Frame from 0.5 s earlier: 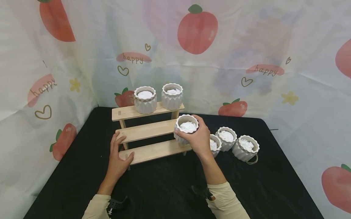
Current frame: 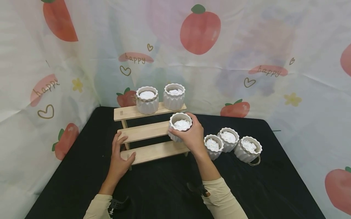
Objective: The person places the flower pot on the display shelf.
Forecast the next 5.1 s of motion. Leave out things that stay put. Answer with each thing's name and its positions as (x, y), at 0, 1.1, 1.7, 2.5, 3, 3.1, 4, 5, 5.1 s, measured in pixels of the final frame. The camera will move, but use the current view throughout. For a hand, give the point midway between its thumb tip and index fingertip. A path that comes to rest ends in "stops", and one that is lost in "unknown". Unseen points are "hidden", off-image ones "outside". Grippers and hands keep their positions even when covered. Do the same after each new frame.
white ribbed flower pot: (180, 127) (177, 125) (176, 124) (172, 121) stops
right hand: (183, 121) (182, 121) (180, 120) (177, 118) (176, 118) (176, 118) (175, 120) (187, 129) (192, 131)

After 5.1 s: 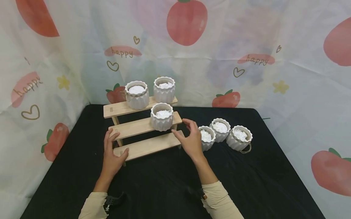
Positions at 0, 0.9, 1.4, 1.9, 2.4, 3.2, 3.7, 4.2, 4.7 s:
white ribbed flower pot: (206, 138) (206, 138) (204, 138) (204, 137) (203, 137) (202, 131) (192, 131) (184, 131) (173, 132)
right hand: (184, 124) (213, 135) (213, 137) (212, 134) (211, 133) (211, 126) (201, 126) (192, 125) (180, 127)

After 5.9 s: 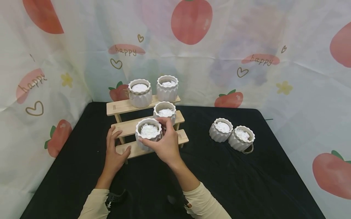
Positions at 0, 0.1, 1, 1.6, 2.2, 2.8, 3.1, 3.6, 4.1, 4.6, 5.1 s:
white ribbed flower pot: (149, 133) (146, 133) (136, 126) (135, 123) stops
right hand: (155, 129) (152, 128) (142, 122) (141, 119) (140, 117) (139, 116) (139, 116) (140, 116) (150, 112) (174, 111) (194, 116)

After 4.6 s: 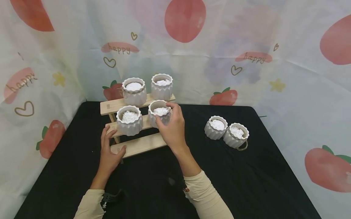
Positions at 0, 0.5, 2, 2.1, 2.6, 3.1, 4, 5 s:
right hand: (168, 110) (189, 115) (246, 131) (246, 130) (242, 131) (242, 130) (244, 132) (243, 128)

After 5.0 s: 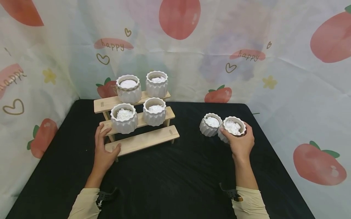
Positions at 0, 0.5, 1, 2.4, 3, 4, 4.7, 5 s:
white ribbed flower pot with twine: (232, 129) (225, 127) (217, 128) (189, 128) (183, 128) (176, 127) (173, 129) (173, 129)
right hand: (237, 125) (230, 124) (221, 124) (194, 125) (188, 125) (180, 123) (177, 125) (178, 125)

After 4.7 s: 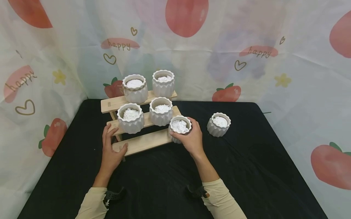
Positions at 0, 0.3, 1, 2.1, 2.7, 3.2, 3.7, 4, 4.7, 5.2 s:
right hand: (184, 125) (184, 125) (185, 126) (183, 125) (184, 126) (188, 127) (203, 126) (215, 129) (233, 130) (228, 122)

